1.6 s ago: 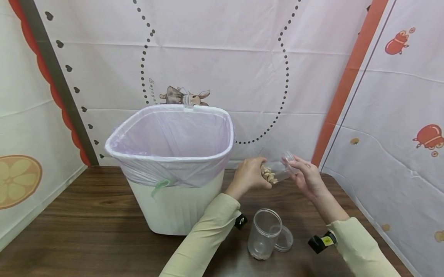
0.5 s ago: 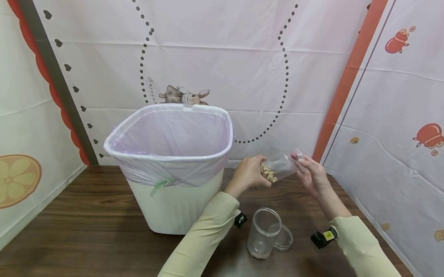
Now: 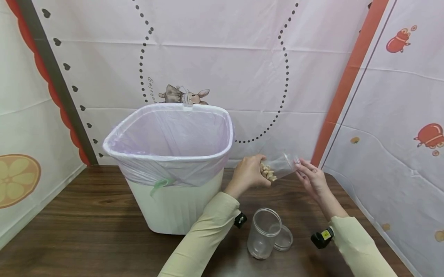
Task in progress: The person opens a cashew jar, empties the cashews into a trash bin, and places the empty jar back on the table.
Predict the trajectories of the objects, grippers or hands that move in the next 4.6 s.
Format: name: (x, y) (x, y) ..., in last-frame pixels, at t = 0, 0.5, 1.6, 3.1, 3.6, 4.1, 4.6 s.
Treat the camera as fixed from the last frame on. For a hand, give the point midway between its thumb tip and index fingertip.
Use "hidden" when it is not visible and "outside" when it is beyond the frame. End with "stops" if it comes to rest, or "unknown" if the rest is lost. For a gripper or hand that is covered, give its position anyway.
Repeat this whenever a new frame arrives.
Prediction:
clear round jar lid: (299, 165) (297, 171) (289, 182) (288, 191) stops
right hand: (294, 160) (295, 170) (287, 181) (287, 185) (296, 174) (293, 166) (277, 158)

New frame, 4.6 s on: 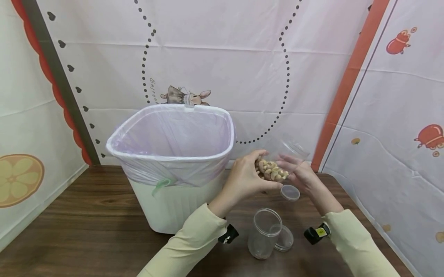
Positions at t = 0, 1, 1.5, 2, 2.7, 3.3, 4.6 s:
clear plastic cashew jar: (280, 161) (269, 162) (246, 164) (212, 164) (157, 157) (116, 149) (90, 112)
bunch of cashews: (271, 171) (258, 176) (236, 178) (204, 178) (150, 173) (109, 161) (81, 121)
left hand: (273, 169) (262, 173) (244, 175) (210, 173) (158, 167) (116, 155) (86, 119)
right hand: (277, 159) (260, 142) (255, 136) (248, 129) (235, 126) (232, 125) (224, 122)

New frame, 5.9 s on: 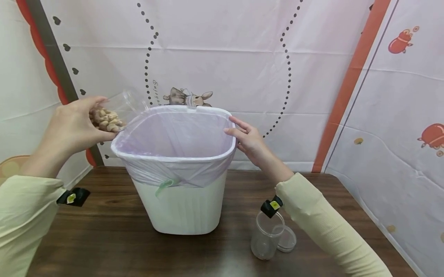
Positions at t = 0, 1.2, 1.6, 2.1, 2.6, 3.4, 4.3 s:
clear plastic cashew jar: (119, 113) (127, 117) (130, 119) (133, 119) (135, 120) (138, 122) (140, 124)
bunch of cashews: (108, 120) (116, 123) (122, 122) (129, 124) (131, 124) (135, 127) (133, 128)
left hand: (109, 116) (113, 117) (115, 117) (119, 118) (119, 119) (122, 118) (124, 118)

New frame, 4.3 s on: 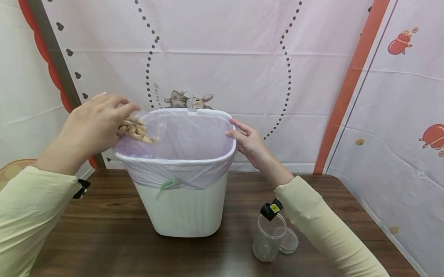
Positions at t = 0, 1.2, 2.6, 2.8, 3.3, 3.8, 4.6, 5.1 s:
clear plastic cashew jar: (141, 127) (141, 129) (142, 132) (143, 132) (145, 131) (141, 128) (144, 114) (146, 100)
bunch of cashews: (134, 131) (149, 139) (146, 142) (146, 142) hidden hidden hidden hidden
left hand: (125, 121) (122, 120) (127, 118) (129, 117) (131, 117) (124, 114) (128, 114) (134, 107)
right hand: (226, 127) (226, 127) (226, 127) (226, 127) (226, 127) (226, 126) (236, 122) (253, 120)

